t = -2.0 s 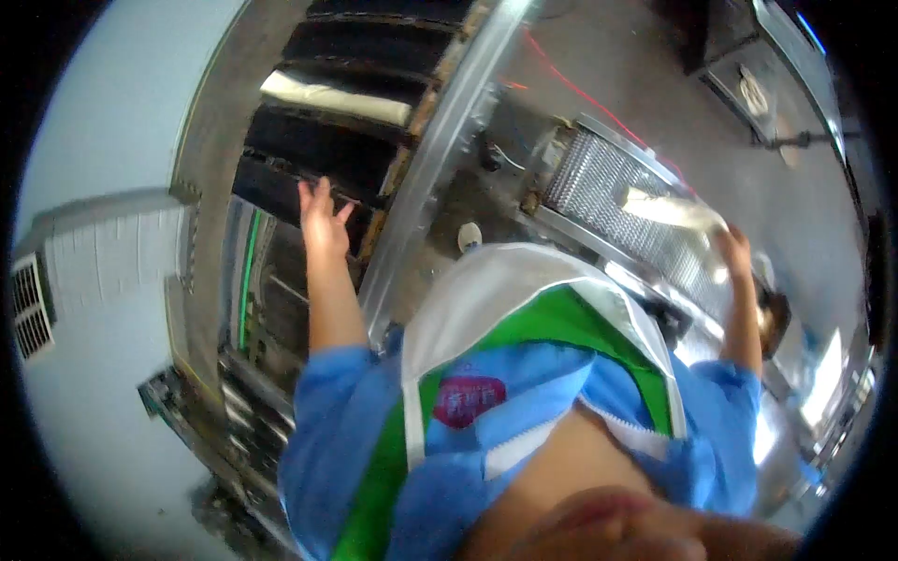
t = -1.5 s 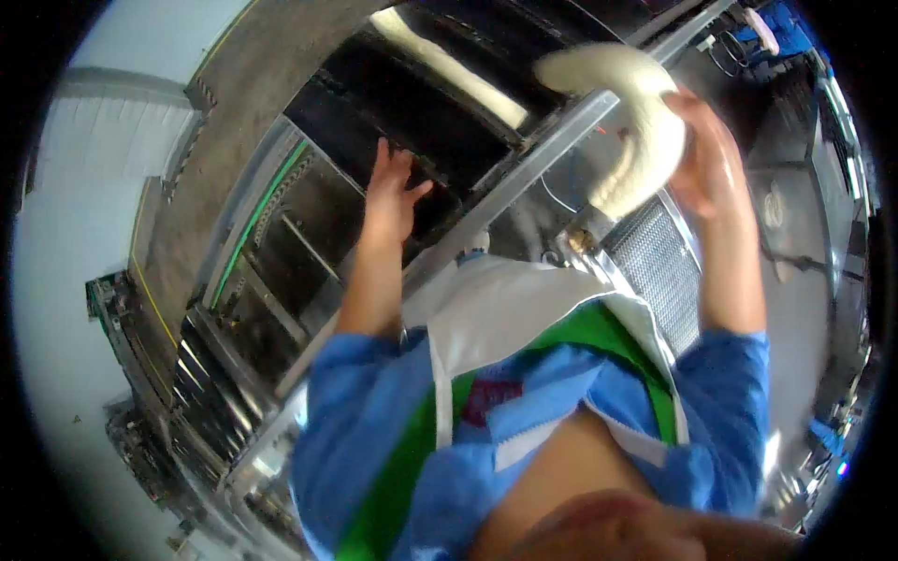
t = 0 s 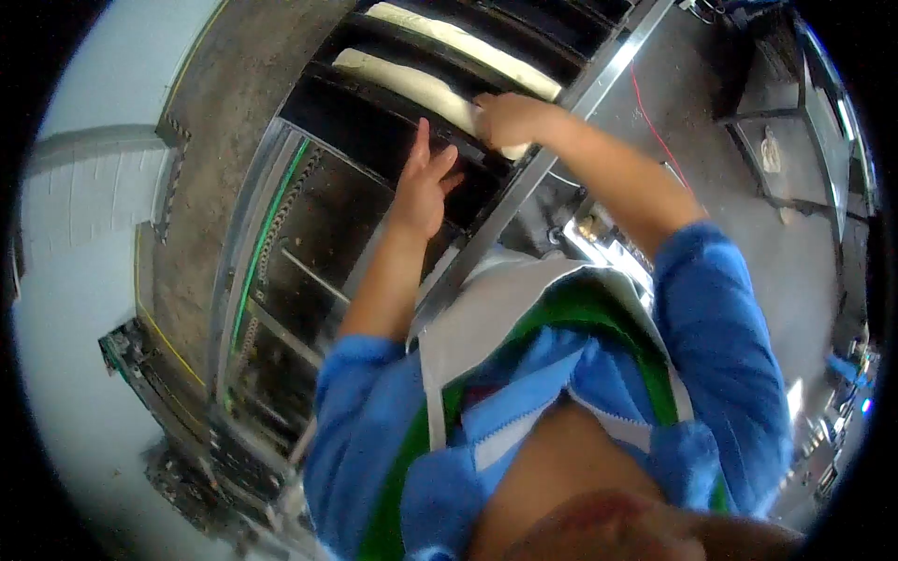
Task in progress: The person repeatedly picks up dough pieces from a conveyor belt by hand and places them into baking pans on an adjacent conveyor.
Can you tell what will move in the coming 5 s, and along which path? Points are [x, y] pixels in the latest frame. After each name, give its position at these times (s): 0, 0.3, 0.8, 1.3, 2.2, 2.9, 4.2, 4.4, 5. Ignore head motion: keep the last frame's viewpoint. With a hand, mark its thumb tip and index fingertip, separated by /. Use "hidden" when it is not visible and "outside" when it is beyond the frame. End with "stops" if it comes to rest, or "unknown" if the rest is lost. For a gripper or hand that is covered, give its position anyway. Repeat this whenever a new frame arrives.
long dough roll: hidden hidden [721, 282] [701, 239] [519, 11] stops
long dough roll: hidden hidden [759, 360] hidden hidden hidden outside [540, 24] [540, 24]
black five-slot baking pan: [456, 63] [483, 56] [513, 58] [503, 58] [454, 40] [464, 48] [443, 80] [437, 79] [488, 81]
left hand: [446, 148]/[428, 125] [450, 141]/[427, 119] [453, 143]/[423, 131] [447, 148]/[414, 136] [439, 159]/[415, 136] [433, 145]/[409, 121] [389, 194]/[368, 179] [386, 191]/[371, 176] [410, 183]/[412, 157]
right hand: [500, 143]/[474, 110] [498, 137]/[488, 102] [699, 284]/[718, 264] [723, 267]/[722, 262] [507, 85]/[494, 64] [572, 155]/[556, 126] outside [593, 5]/outside [714, 301]/[727, 286]

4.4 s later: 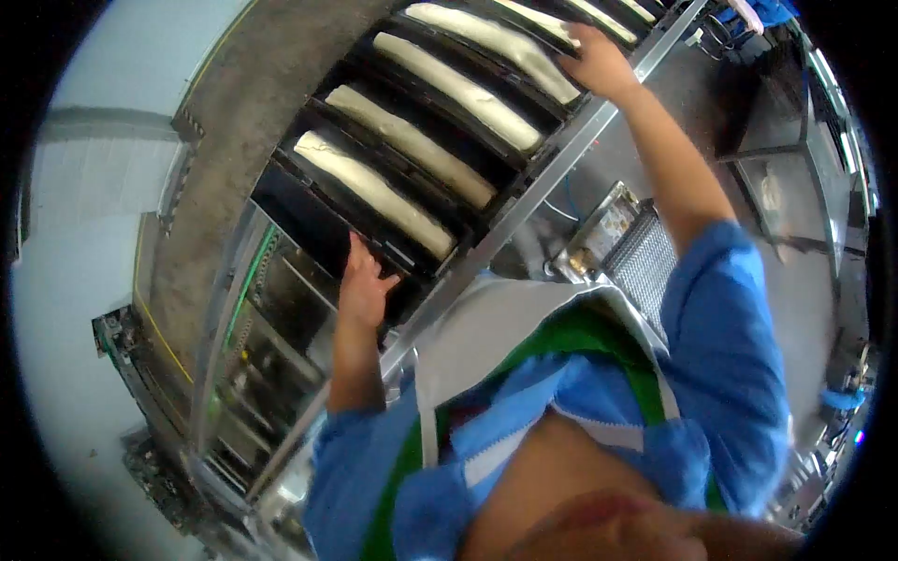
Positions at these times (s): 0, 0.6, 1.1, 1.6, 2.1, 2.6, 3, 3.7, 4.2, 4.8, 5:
long dough roll: hidden [701, 351] [696, 336] [623, 412] hidden hidden hidden hidden hidden hidden hidden
long dough roll: hidden hidden hidden hidden hidden [730, 424] [772, 383] [773, 361] [765, 332] [745, 270] [759, 238]
black five-slot baking pan: [411, 144] outside [562, 430] hidden hidden hidden hidden hidden hidden hidden hidden
left hand: [367, 250]/[357, 232] [380, 250]/[389, 220] [437, 187]/[434, 158] [352, 313]/[342, 274] [325, 350]/[324, 329] [309, 284]/[305, 275] [317, 229]/[278, 233] [517, 194]/[498, 153] [442, 211]/[426, 184] [439, 293]/[409, 262] [402, 324]/[364, 303]
right hand: [566, 54]/[570, 26] [702, 343]/[716, 327] [701, 346]/[712, 331] [685, 292]/[650, 248] [405, 290]/[399, 237] [722, 291]/[721, 277] [752, 342]/[764, 335] [756, 374]/[768, 364] [758, 352]/[773, 333] [748, 282]/[741, 261] [757, 217]/[736, 214]

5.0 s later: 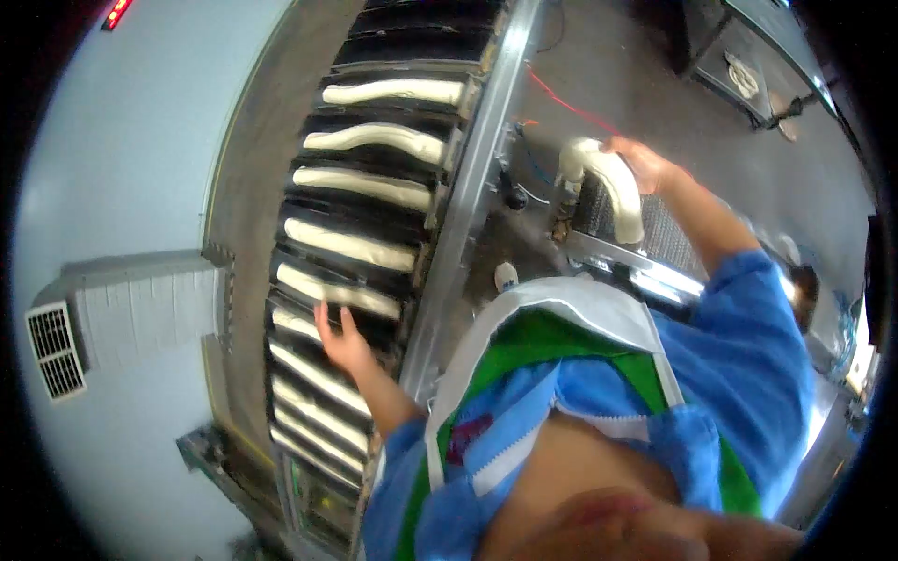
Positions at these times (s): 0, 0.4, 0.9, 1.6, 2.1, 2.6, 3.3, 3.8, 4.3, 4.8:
long dough roll: [606, 165] outside [391, 63] [388, 81] [376, 87] [371, 92] [380, 30] [387, 1] [381, 20] [384, 22]
long dough roll: [789, 292] hidden hidden [693, 104] outside [414, 2] outside stops
long dough roll: hidden hidden hidden [797, 178] hidden hidden [696, 25] [669, 13] outside [373, 63]
black five-slot baking pan: [421, 28] [421, 28] [421, 28] outside outside outside outside outside outside outside
left hand: [345, 309]/[326, 301] [348, 307]/[328, 304] [347, 214]/[327, 209] [376, 55]/[362, 57] [347, 67]/[333, 66] [383, 86]/[360, 83] [396, 21]/[374, 27] outside/[397, 0] [414, 14]/[392, 17] [423, 12]/[399, 16]
right hand: [602, 147]/[587, 155] outside [569, 65]/[564, 44] [735, 138]/[734, 119] outside outside [695, 29]/[688, 12] [685, 11]/[683, 5] outside outside

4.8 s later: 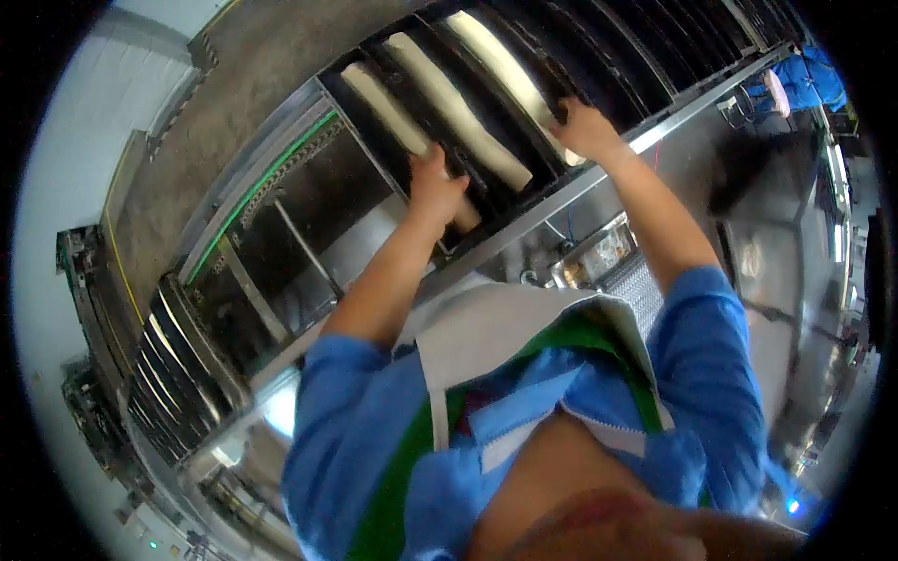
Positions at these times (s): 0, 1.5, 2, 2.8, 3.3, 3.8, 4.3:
long dough roll: [410, 143] [435, 156] [379, 185] [316, 242] [333, 223] [322, 221] [318, 221]
long dough roll: [515, 81] [427, 155] stops
long dough roll: hidden [662, 355] [687, 292] [492, 107] stops
long dough roll: hidden [685, 436] hidden hidden [678, 384] [722, 308] [599, 84]
black five-slot baking pan: [512, 87] [537, 104] [487, 122] [410, 167] [442, 145] [433, 145] [419, 149]
left hand: [464, 180]/[438, 147] [468, 179]/[436, 152] [419, 214]/[393, 185] [357, 268]/[337, 234] [363, 258]/[339, 226] [354, 253]/[325, 230] [356, 252]/[325, 234]
right hand: [557, 130]/[564, 105] [666, 375]/[677, 366] [702, 311]/[698, 270] [655, 305]/[668, 282] [674, 383]/[685, 373] [735, 310]/[720, 303] [592, 61]/[581, 43]

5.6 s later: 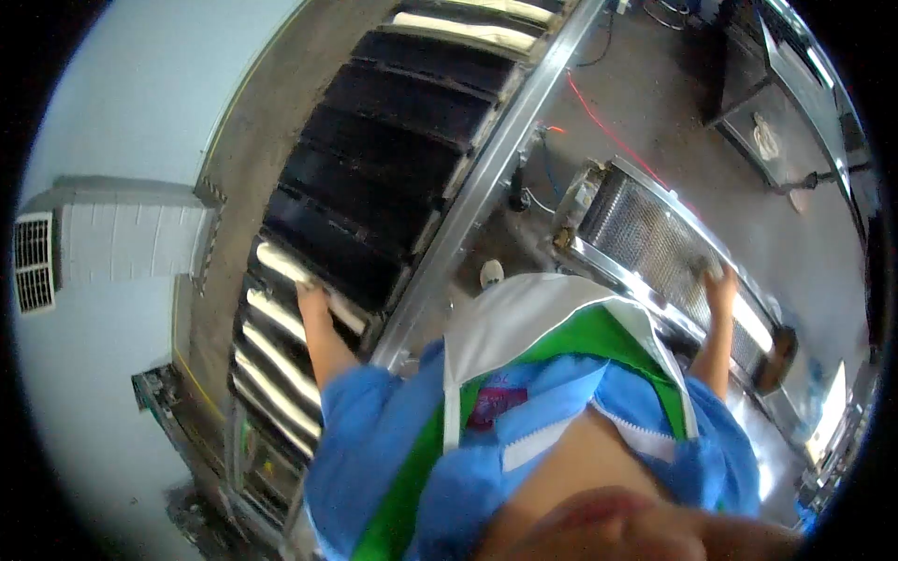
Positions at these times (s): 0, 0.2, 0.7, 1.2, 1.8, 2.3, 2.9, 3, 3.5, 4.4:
long dough roll: [739, 309] [739, 308] [733, 274] [743, 259] [740, 235] [810, 156] outside outside stops
long dough roll: hidden hidden [785, 340] [785, 340] [785, 340] hidden hidden hidden [798, 200] [786, 61]
left hand: [316, 282]/[298, 276] [324, 302]/[326, 299] [329, 334]/[330, 330] [358, 262]/[325, 243] [472, 292]/[435, 267] [473, 273]/[429, 247] [452, 205]/[414, 193] [470, 169]/[431, 155] outside outside
right hand: [710, 272]/[723, 260] [712, 282]/[725, 272] [747, 257]/[751, 253] [771, 277]/[779, 268] [779, 283]/[783, 259] unknown

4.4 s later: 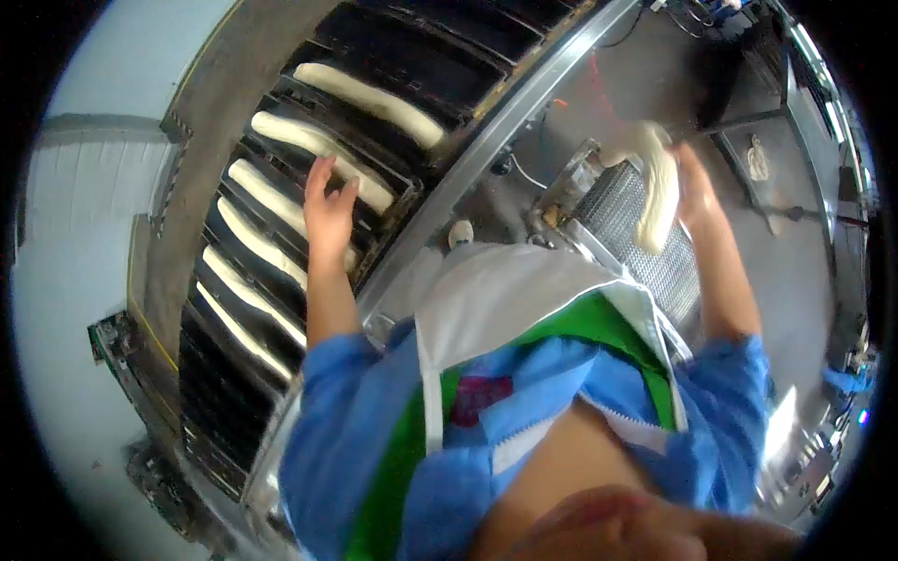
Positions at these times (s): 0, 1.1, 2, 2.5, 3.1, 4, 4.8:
long dough roll: [370, 101] [382, 82] [425, 48] [412, 56] [430, 36] [422, 45] [409, 57]
long dough roll: [655, 168] [439, 34] stops
long dough roll: hidden [729, 222] [691, 73] [474, 3] stops
long dough roll: hidden hidden hidden hidden [736, 213] [706, 92] outside
black five-slot baking pan: [428, 42] [451, 23] [480, 5] [469, 3] [477, 4] [473, 7] [461, 20]
left hand: [354, 182]/[334, 157] [430, 76]/[398, 78] [465, 43]/[436, 42] [450, 54]/[425, 50] [464, 37]/[441, 40] [456, 44]/[432, 44] [441, 58]/[419, 55]
right hand: [673, 147]/[649, 149] [730, 227]/[731, 212] [700, 53]/[687, 55] outside [728, 203]/[735, 186] [721, 71]/[707, 69] [633, 63]/[631, 46]

